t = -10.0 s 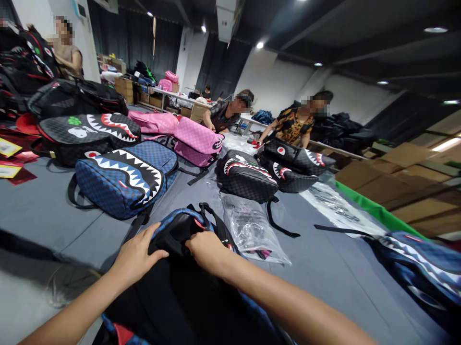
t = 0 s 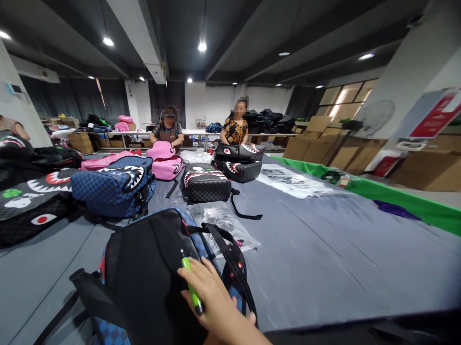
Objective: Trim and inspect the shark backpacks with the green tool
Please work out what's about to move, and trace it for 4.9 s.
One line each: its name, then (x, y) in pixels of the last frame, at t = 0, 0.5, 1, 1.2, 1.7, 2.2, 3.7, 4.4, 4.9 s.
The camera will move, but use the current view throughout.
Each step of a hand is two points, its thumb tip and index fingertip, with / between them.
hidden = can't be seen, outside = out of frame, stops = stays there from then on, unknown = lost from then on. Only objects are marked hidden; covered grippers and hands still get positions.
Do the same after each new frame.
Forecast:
blue checkered shark backpack: (158, 278) (159, 283) (158, 290) (155, 298) (154, 300) (145, 309) (141, 279) (146, 283) (151, 290)
green pen-shaped trimming tool: (192, 285) (210, 271) (207, 273) (206, 272) (205, 272) (197, 275) (194, 199) (189, 254) (195, 256)
left hand: (235, 327)/(237, 308) (204, 266)/(199, 260) (191, 255)/(182, 252) (182, 234)/(171, 235) (186, 253)/(178, 250) (178, 270)/(169, 263) (180, 269)/(178, 257) (178, 266)/(179, 259) (181, 264)/(177, 256)
right hand: (197, 291)/(184, 273) (210, 276)/(201, 256) (210, 280)/(199, 259) (210, 284)/(199, 260) (212, 285)/(199, 258) (202, 288)/(190, 262) (188, 200)/(187, 192) (185, 252)/(186, 239) (187, 252)/(188, 241)

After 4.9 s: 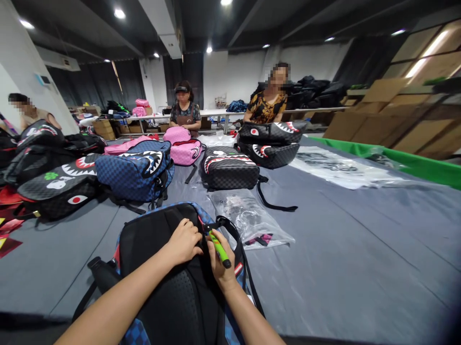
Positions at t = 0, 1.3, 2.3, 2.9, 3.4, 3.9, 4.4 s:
blue checkered shark backpack: (173, 276) (177, 292) (173, 286) (179, 290) (177, 274) (167, 274) (170, 276)
green pen-shaped trimming tool: (219, 248) (225, 253) (222, 247) (233, 255) (233, 256) (224, 257) (227, 259)
left hand: (203, 254)/(199, 244) (199, 253)/(197, 254) (199, 251)/(196, 255) (204, 259)/(199, 256) (207, 259)/(201, 251) (204, 260)/(202, 251) (204, 263)/(201, 250)
right hand: (209, 243)/(210, 231) (209, 248)/(211, 253) (206, 243)/(209, 255) (214, 246)/(218, 254) (214, 248)/(218, 247) (213, 251)/(213, 244) (214, 251)/(214, 246)

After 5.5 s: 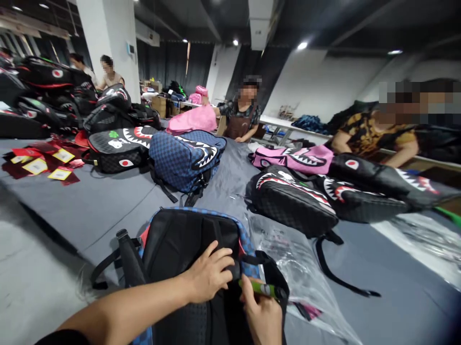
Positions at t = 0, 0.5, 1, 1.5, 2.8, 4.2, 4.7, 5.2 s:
blue checkered shark backpack: (184, 156) (184, 156) (184, 156) (184, 156) (184, 156) (184, 156) (219, 142) (230, 149)
blue checkered shark backpack: (194, 283) (191, 306) (193, 305) (192, 296) (191, 298) hidden hidden (198, 272)
blue checkered shark backpack: (189, 182) (189, 182) (189, 182) (189, 182) (189, 182) (189, 182) (218, 161) (224, 160)
green pen-shaped trimming tool: (261, 287) (273, 291) (264, 296) (263, 283) (252, 283) hidden hidden (246, 302)
right hand: (243, 277)/(241, 281) (257, 278)/(252, 290) (246, 278)/(244, 286) (244, 276)/(242, 285) (240, 274)/(240, 284) unknown

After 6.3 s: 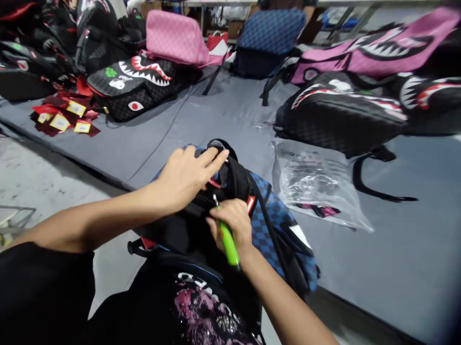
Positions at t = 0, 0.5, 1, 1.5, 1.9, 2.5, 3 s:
blue checkered shark backpack: (223, 225) (217, 220) (217, 217) (212, 217) (210, 217) (211, 210) (207, 208)
green pen-shaped trimming tool: (228, 241) (230, 228) (231, 204) (232, 193) (226, 198) (222, 201) (221, 200)
left hand: (202, 177)/(224, 150) (207, 190)/(241, 170) (212, 174)/(237, 162) (209, 179)/(235, 162) (210, 174)/(234, 161) stops
right hand: (209, 212)/(208, 207) (214, 216)/(218, 202) (218, 198)/(216, 192) (215, 193)/(216, 189) (217, 197)/(208, 192) (215, 198)/(207, 194) (211, 194)/(209, 191)

